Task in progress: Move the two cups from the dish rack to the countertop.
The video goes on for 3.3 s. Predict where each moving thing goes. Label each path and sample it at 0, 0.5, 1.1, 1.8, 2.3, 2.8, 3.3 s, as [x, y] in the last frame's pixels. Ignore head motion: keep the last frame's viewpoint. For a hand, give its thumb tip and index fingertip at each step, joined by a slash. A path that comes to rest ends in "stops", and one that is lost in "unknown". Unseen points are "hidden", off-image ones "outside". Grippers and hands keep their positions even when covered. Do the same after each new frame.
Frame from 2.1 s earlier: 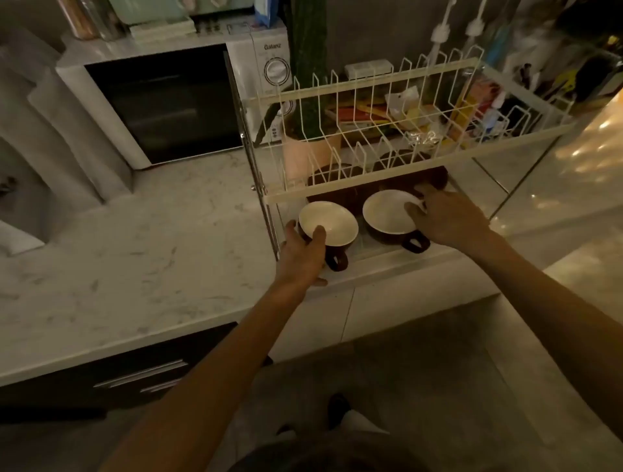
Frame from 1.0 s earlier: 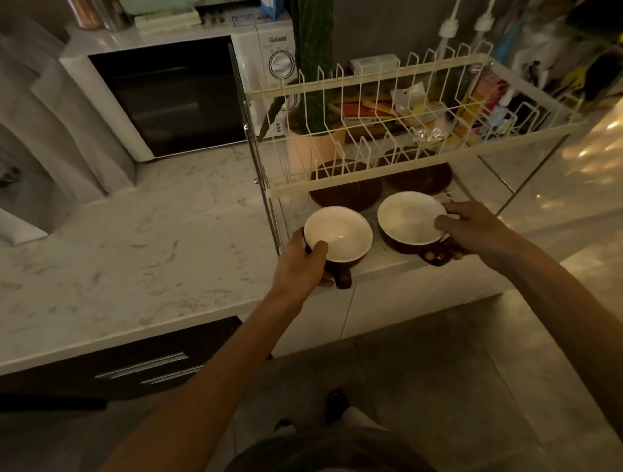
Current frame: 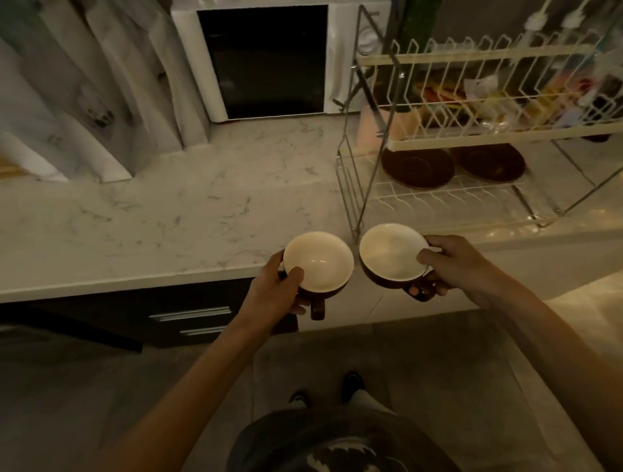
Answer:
brown cup with white inside: [318, 266] [215, 257] [136, 221] [115, 222] [114, 223] [108, 220] [102, 220]
brown cup with white inside: [394, 257] [295, 242] [207, 191] [173, 191] [171, 190] stops
left hand: [301, 268]/[292, 245] [190, 263]/[183, 247] [111, 224]/[102, 218] [88, 223]/[80, 219] [87, 226]/[83, 222] [81, 218]/[67, 217] [159, 210]/[154, 193]
right hand: [421, 256]/[408, 239] [319, 241]/[309, 230] [226, 189]/[223, 186] [189, 190]/[189, 187] [190, 188]/[190, 186] [179, 178]/[194, 178] [202, 181]/[214, 173]

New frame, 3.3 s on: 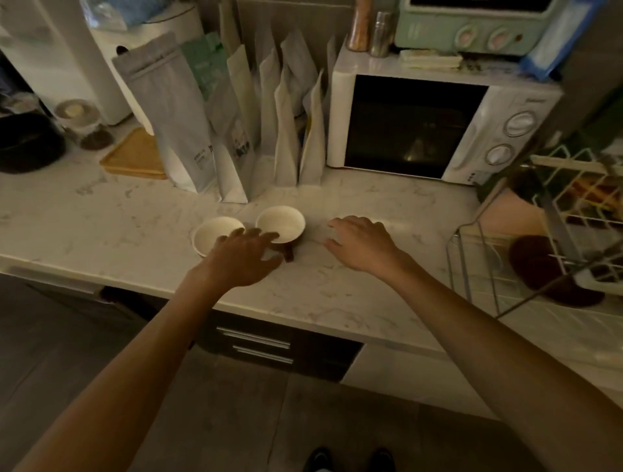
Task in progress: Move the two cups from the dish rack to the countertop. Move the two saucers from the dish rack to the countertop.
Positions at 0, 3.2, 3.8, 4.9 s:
dark brown saucer: [553, 271] [566, 293] [575, 360] [388, 329]
left hand: [281, 257]/[276, 236] [549, 297]/[551, 278] [559, 362]/[562, 334] [344, 314]/[344, 295]
right hand: [324, 238]/[333, 228] outside outside/[617, 331] [432, 324]/[431, 311]

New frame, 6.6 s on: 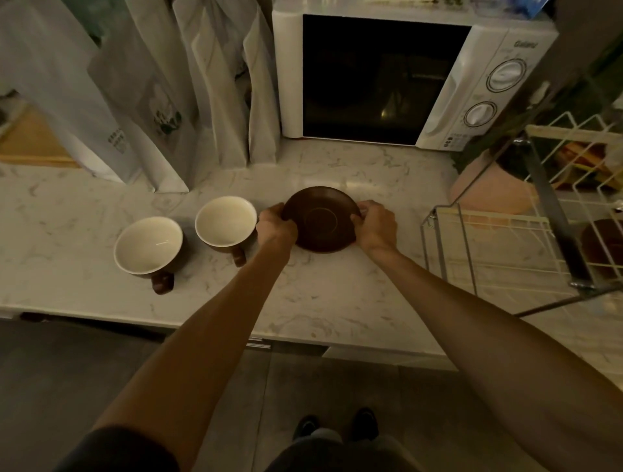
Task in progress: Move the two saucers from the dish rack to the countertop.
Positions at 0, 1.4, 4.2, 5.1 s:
dark brown saucer: [605, 248] [605, 248] [576, 285] [537, 345]
left hand: [284, 228]/[280, 205] [342, 335]/[346, 293] [581, 291]/[588, 283] [531, 375]/[521, 337]
right hand: [354, 213]/[358, 206] [368, 317]/[377, 279] outside [622, 365]/[612, 360]

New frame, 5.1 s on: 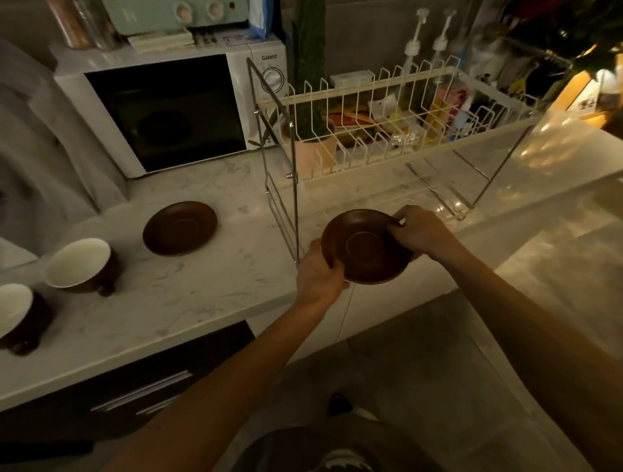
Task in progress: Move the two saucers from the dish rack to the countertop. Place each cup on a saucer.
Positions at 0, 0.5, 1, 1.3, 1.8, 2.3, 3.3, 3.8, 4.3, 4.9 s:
brown cup with white inside: [83, 268] [83, 268] [83, 268] [83, 268] [83, 268] [83, 268] [85, 265] [85, 257] [145, 219] [174, 215]
dark brown saucer: [367, 246] [322, 308] [228, 319] [199, 296] [195, 287] stops
left hand: [342, 257]/[332, 238] [299, 310]/[288, 288] [200, 317]/[194, 299] [168, 300]/[161, 288] [168, 290]/[163, 282] [161, 289]/[156, 280] [64, 278]/[52, 281] [62, 272]/[52, 268] [126, 232]/[116, 227] [156, 225]/[150, 220]
right hand: [390, 225]/[391, 228] [352, 283]/[356, 285] [266, 289]/[264, 296] [232, 271]/[236, 280] [227, 264]/[231, 271] [219, 254]/[234, 260] [91, 248]/[102, 242] [100, 246]/[102, 240] [165, 210]/[161, 209] [192, 207]/[189, 207]

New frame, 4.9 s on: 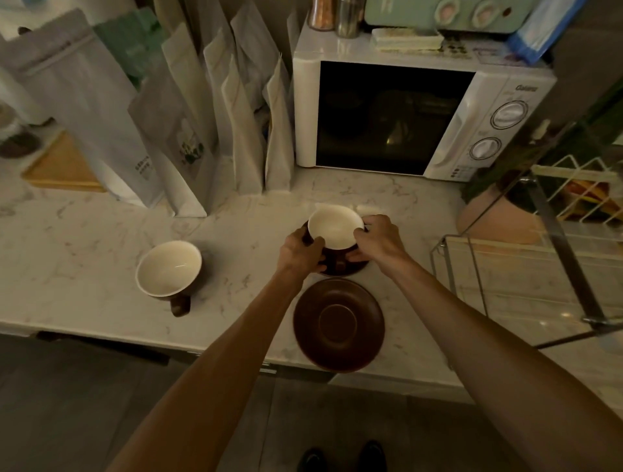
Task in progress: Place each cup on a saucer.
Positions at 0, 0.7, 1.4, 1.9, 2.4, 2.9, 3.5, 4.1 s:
brown cup with white inside: [170, 272] [170, 272] [170, 272] [170, 273] [186, 273] [251, 282] [343, 314] [341, 318]
left hand: [320, 239]/[312, 227] [313, 237]/[303, 228] [135, 282]/[116, 258] [145, 278]/[132, 263] [161, 278]/[154, 267] [224, 285]/[218, 271] [322, 315]/[314, 296] [323, 319]/[314, 294]
right hand: [359, 234]/[353, 229] [358, 226]/[366, 225] [205, 256]/[207, 236] [185, 263]/[189, 238] [207, 268]/[207, 252] [276, 282]/[273, 260] [368, 319]/[361, 291] [364, 320]/[365, 291]

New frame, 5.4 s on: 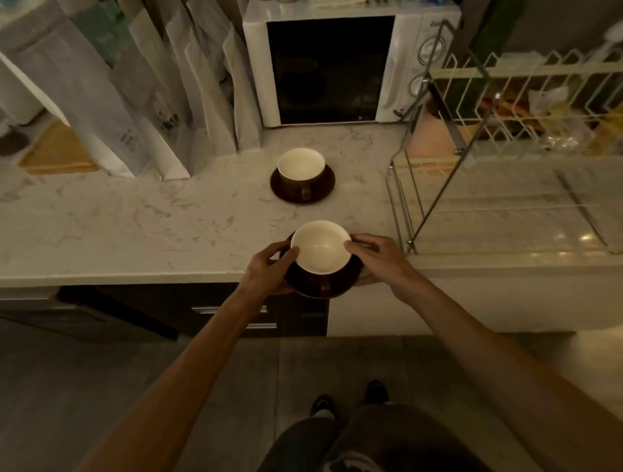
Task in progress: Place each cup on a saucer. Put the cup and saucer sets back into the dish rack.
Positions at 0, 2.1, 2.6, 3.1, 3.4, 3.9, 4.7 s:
brown cup with white inside: [321, 252] [553, 190] [560, 186] [567, 181] [575, 182] stops
dark brown saucer: [322, 268] [550, 207] [554, 203] [558, 198] [563, 196] stops
left hand: [298, 249]/[293, 240] [572, 175]/[554, 178] unknown
right hand: [345, 244]/[345, 235] [609, 174]/[601, 181] unknown

